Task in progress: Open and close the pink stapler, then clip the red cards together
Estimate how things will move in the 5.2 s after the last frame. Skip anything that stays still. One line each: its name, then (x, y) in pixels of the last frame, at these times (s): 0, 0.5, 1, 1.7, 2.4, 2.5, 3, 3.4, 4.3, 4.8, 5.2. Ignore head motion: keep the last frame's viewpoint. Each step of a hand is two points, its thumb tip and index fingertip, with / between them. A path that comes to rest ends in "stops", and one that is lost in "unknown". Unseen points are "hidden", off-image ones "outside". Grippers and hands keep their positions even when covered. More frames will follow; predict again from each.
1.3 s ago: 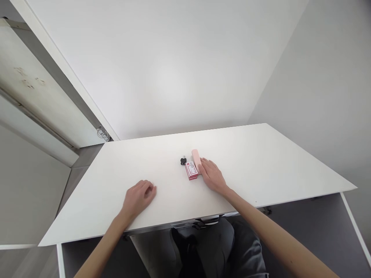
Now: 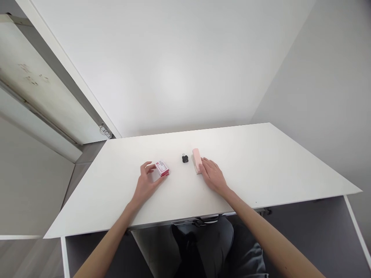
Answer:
pink stapler: (197, 160) (197, 160) (197, 160) (197, 160) (197, 160) (197, 160) (197, 160) (197, 160) (198, 163) (180, 178) (181, 180)
black binder clip: (185, 158) (185, 158) (185, 158) (185, 158) (186, 159) (187, 158) (174, 157) (159, 158) (155, 162) stops
red and white card pack: (162, 168) (142, 168) (151, 164) stops
left hand: (165, 176)/(152, 163) (147, 176)/(129, 168) (145, 175)/(128, 170) (142, 176)/(126, 171) (187, 175)/(189, 160) (189, 173)/(191, 158) (179, 166)/(178, 154) (164, 165)/(162, 155) (169, 178)/(172, 174) (174, 182)/(175, 177) (176, 184)/(176, 183)
right hand: (201, 165)/(197, 161) (202, 166)/(197, 162) (202, 167)/(198, 163) (202, 167)/(198, 163) (202, 166)/(198, 162) (202, 166)/(198, 162) (202, 166)/(198, 163) (202, 166)/(198, 163) (195, 171)/(201, 159) (186, 183)/(181, 176) (185, 184)/(184, 181)

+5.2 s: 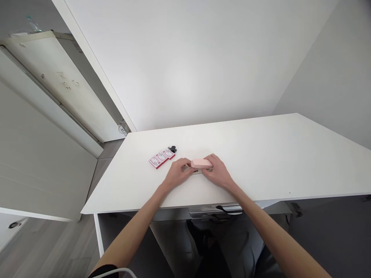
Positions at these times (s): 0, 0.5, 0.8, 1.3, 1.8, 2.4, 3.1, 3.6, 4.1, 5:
pink stapler: (201, 164) (202, 165) (208, 165) (211, 163) (211, 165) (211, 165) (210, 167) (212, 167) (211, 168) (194, 168)
left hand: (196, 168)/(195, 168) (200, 171)/(198, 170) (208, 174)/(205, 171) (208, 173)/(209, 170) (206, 172)/(207, 172) (208, 169)/(208, 171) (208, 170)/(206, 173) (196, 154)/(193, 155) (158, 163)/(157, 164) (156, 165)/(156, 166)
right hand: (205, 169)/(203, 167) (199, 168)/(204, 166) (204, 164)/(208, 167) (208, 162)/(206, 164) (206, 164)/(203, 166) (207, 163)/(203, 162) (208, 162)/(207, 167) (208, 161)/(204, 163) (208, 163)/(205, 164) (198, 172)/(197, 168)

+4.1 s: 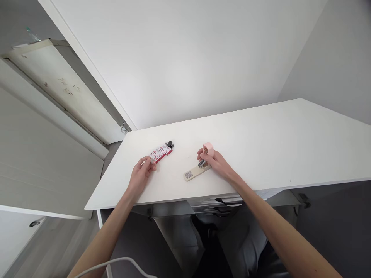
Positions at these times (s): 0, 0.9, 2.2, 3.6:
pink stapler: (204, 160) (188, 161) (175, 139) (175, 139)
red and white card pack: (154, 157) (154, 157) (154, 157) (181, 161)
left hand: (152, 159)/(152, 160) (150, 161)/(151, 162) (171, 161)/(168, 160) (174, 159)/(174, 156)
right hand: (201, 155)/(199, 157) (192, 165)/(192, 162) (170, 169)/(169, 165) (181, 162)/(178, 163)

